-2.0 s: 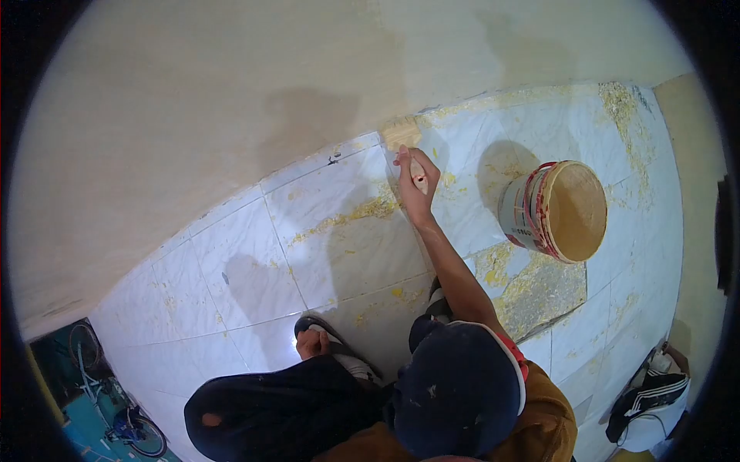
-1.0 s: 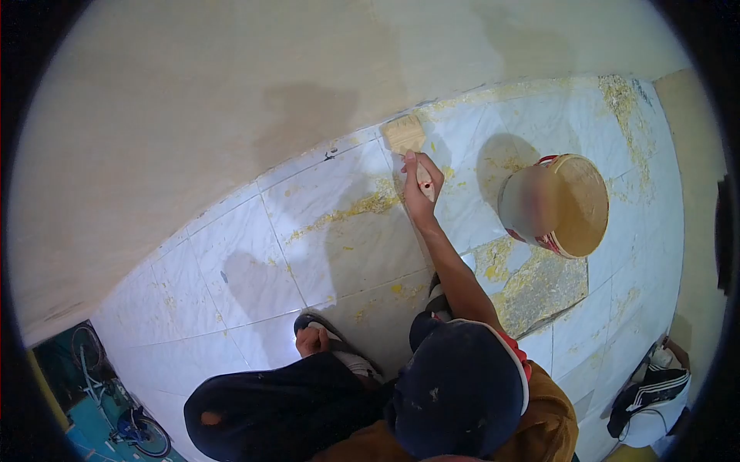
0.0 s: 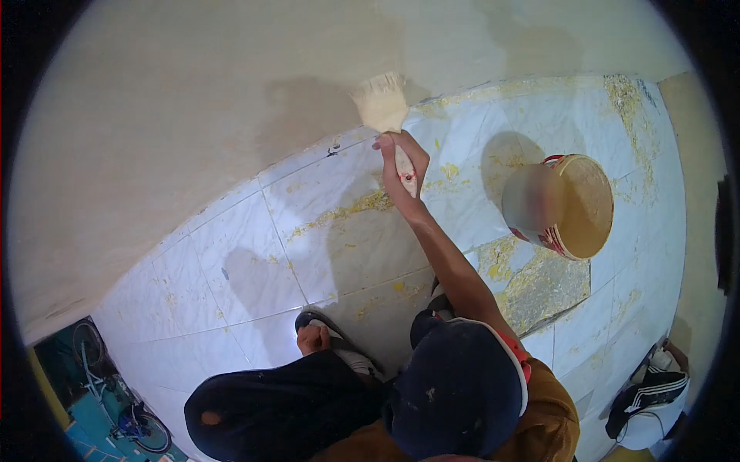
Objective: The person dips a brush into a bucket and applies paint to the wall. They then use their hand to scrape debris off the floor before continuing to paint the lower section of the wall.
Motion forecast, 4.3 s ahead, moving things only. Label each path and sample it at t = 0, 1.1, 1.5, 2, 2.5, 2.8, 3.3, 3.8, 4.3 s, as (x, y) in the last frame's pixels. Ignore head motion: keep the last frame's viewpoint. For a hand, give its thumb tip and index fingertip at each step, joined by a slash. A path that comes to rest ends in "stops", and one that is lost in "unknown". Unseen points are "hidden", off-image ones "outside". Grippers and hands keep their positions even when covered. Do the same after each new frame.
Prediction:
wide paintbrush: (390, 127) (380, 131) (394, 146) (385, 113) (400, 142) (401, 84) (399, 133) (411, 264) (400, 271)
left hand: (324, 325)/(319, 339) (324, 325)/(319, 339) (325, 325)/(320, 338) (325, 326)/(319, 340) (325, 327)/(320, 338) (325, 327)/(319, 339) (325, 326)/(319, 338) (186, 425)/(281, 405) outside
right hand: (384, 138)/(379, 140) (375, 140)/(369, 143) (390, 144)/(383, 150) (377, 126)/(372, 129) (394, 139)/(388, 147) (392, 82)/(384, 94) (400, 137)/(391, 145) (416, 264)/(411, 275) (429, 300)/(424, 310)

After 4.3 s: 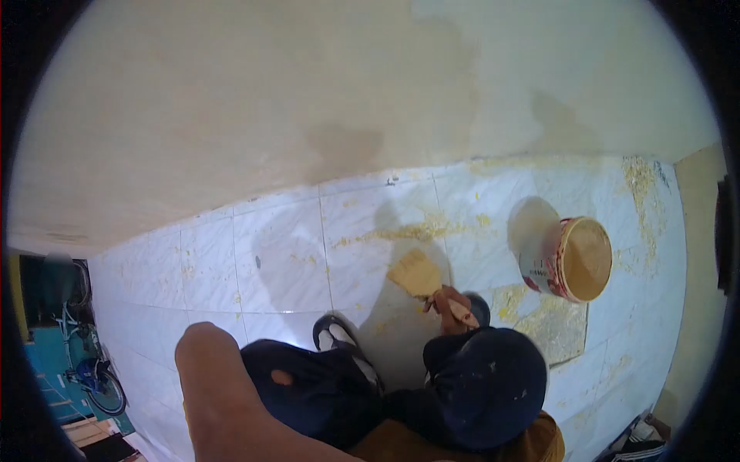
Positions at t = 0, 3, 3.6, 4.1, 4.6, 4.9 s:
wide paintbrush: (431, 289) hidden (604, 288) (603, 297) (600, 309) (598, 311)

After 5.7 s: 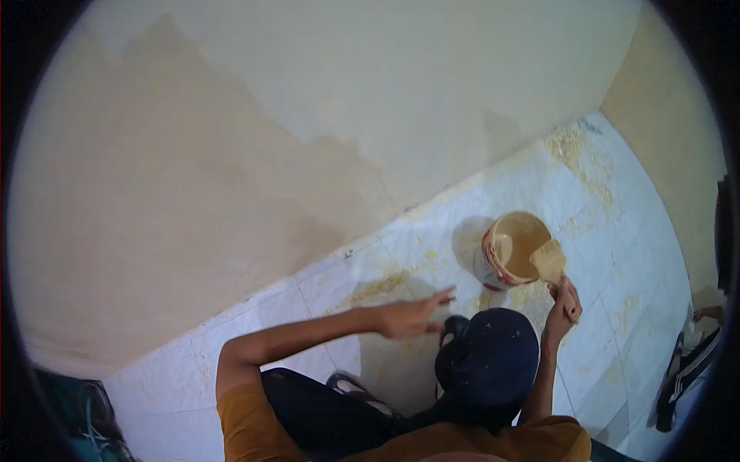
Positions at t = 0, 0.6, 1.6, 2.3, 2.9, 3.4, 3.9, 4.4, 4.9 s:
wide paintbrush: (555, 275) (555, 262) (419, 230) (479, 234) (493, 237) (506, 217) (455, 228) (417, 230) (412, 206)
white and red paint bucket: (512, 251) (522, 245) (534, 244) stops
left hand: (444, 332)/(453, 289) (504, 296)/(486, 255) (449, 329)/(450, 311) (443, 227)/(403, 219) (469, 211)/(439, 199) (505, 209)/(499, 190) (427, 294)/(416, 296) (408, 312)/(396, 314) (409, 312)/(396, 315)
right hand: (563, 279)/(559, 274) (569, 274)/(564, 268) (417, 233)/(415, 235) (482, 240)/(477, 240) (496, 243)/(491, 246) (511, 228)/(506, 231) (458, 235)/(453, 235) (416, 234)/(414, 235) (412, 209)/(408, 211)

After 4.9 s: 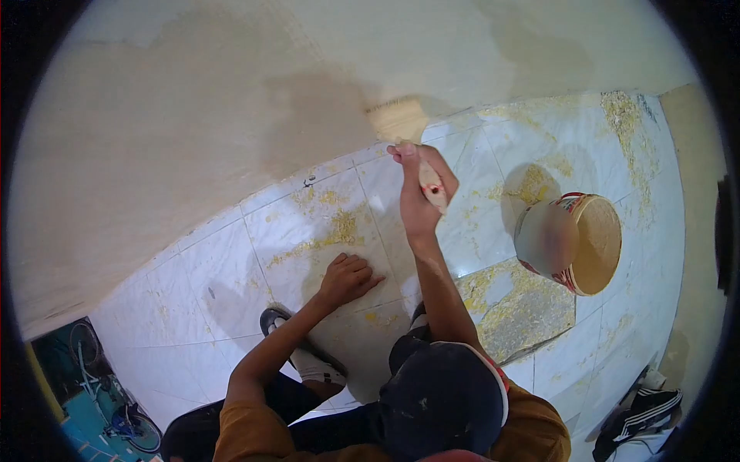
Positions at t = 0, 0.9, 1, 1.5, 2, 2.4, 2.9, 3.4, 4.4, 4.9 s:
wide paintbrush: (409, 142) (407, 149) (408, 143) (405, 153) (419, 164) (424, 136) (421, 167) (410, 149) (409, 167) (520, 189)
left hand: (380, 279)/(363, 280) (381, 277)/(364, 280) (380, 277)/(364, 279) (381, 277)/(366, 278) (381, 275)/(367, 278) (381, 275)/(366, 278) (382, 275)/(367, 278) (380, 274)/(368, 276) (379, 273)/(368, 275) (381, 281)/(374, 268)
right hand: (408, 149)/(401, 149) (404, 153)/(400, 154) (408, 146)/(402, 145) (404, 162)/(396, 162) (419, 163)/(411, 162) (426, 148)/(413, 146) (420, 168)/(412, 166) (407, 143)/(400, 144) (408, 170)/(402, 170) (536, 190)/(519, 210)

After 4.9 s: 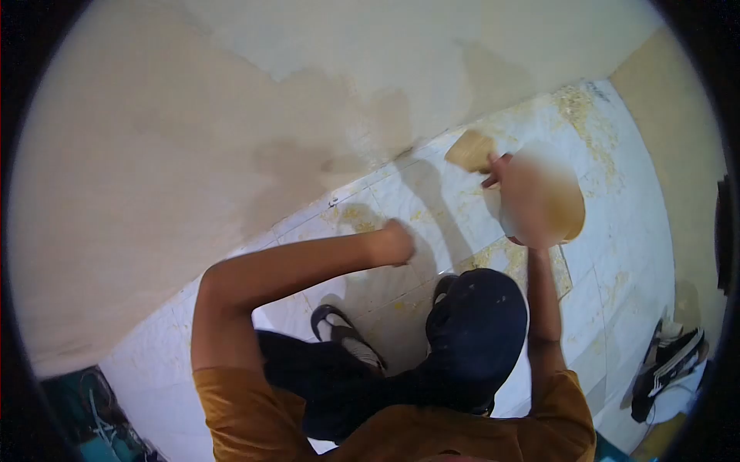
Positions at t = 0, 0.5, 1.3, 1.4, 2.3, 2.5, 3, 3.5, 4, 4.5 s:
wide paintbrush: (482, 159) (524, 115) (411, 143) (416, 130) (414, 121) (415, 83) (411, 159) (397, 100) (412, 150) (393, 109)
left hand: (404, 266)/(397, 258) (504, 303)/(511, 286) (423, 260)/(403, 250) (425, 259)/(406, 250) (425, 270)/(420, 255) (415, 270)/(413, 256) (408, 260)/(411, 252) (409, 267)/(421, 255) (407, 265)/(414, 249) (408, 265)/(424, 252)
right hand: (489, 156)/(486, 173) (524, 108)/(524, 113) (414, 140)/(414, 136) (420, 123)/(419, 119) (420, 116)/(416, 105) (432, 81)/(421, 63) (413, 150)/(406, 142) (418, 98)/(401, 87) (413, 143)/(405, 137) (403, 115)/(387, 107)

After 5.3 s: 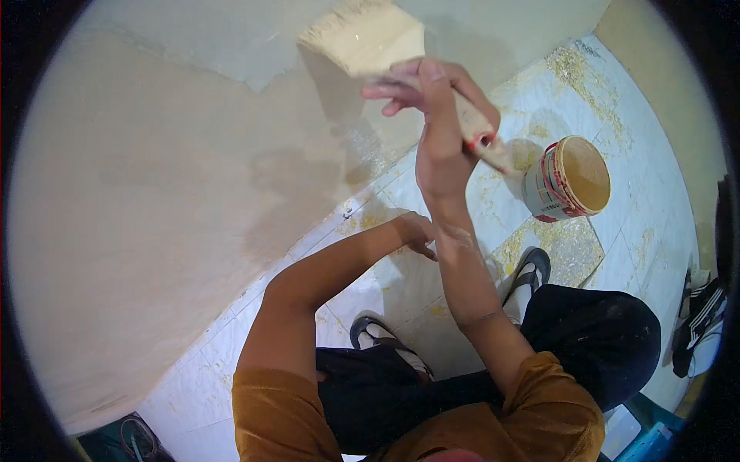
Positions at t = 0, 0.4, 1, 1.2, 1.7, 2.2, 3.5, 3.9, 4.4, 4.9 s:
wide paintbrush: (407, 75) (408, 148) (399, 84) (394, 138) (420, 120) (415, 124) (427, 132) (462, 172) (588, 138) (588, 179)
left hand: (432, 264)/(437, 243) (445, 255)/(454, 233) (441, 266)/(441, 245) (442, 264)/(447, 243) (434, 260)/(423, 244) (434, 256)/(422, 242) (435, 250)/(421, 241) (439, 246)/(423, 236) (444, 245)/(420, 238) (448, 240)/(422, 236)
right hand: (429, 63)/(399, 70) (413, 144)/(403, 151) (424, 81)/(394, 99) (407, 141)/(390, 151) (420, 111)/(406, 129) (428, 137)/(415, 143) (432, 142)/(421, 147) (463, 166)/(456, 177) (584, 146)/(590, 140) (588, 180)/(587, 182)

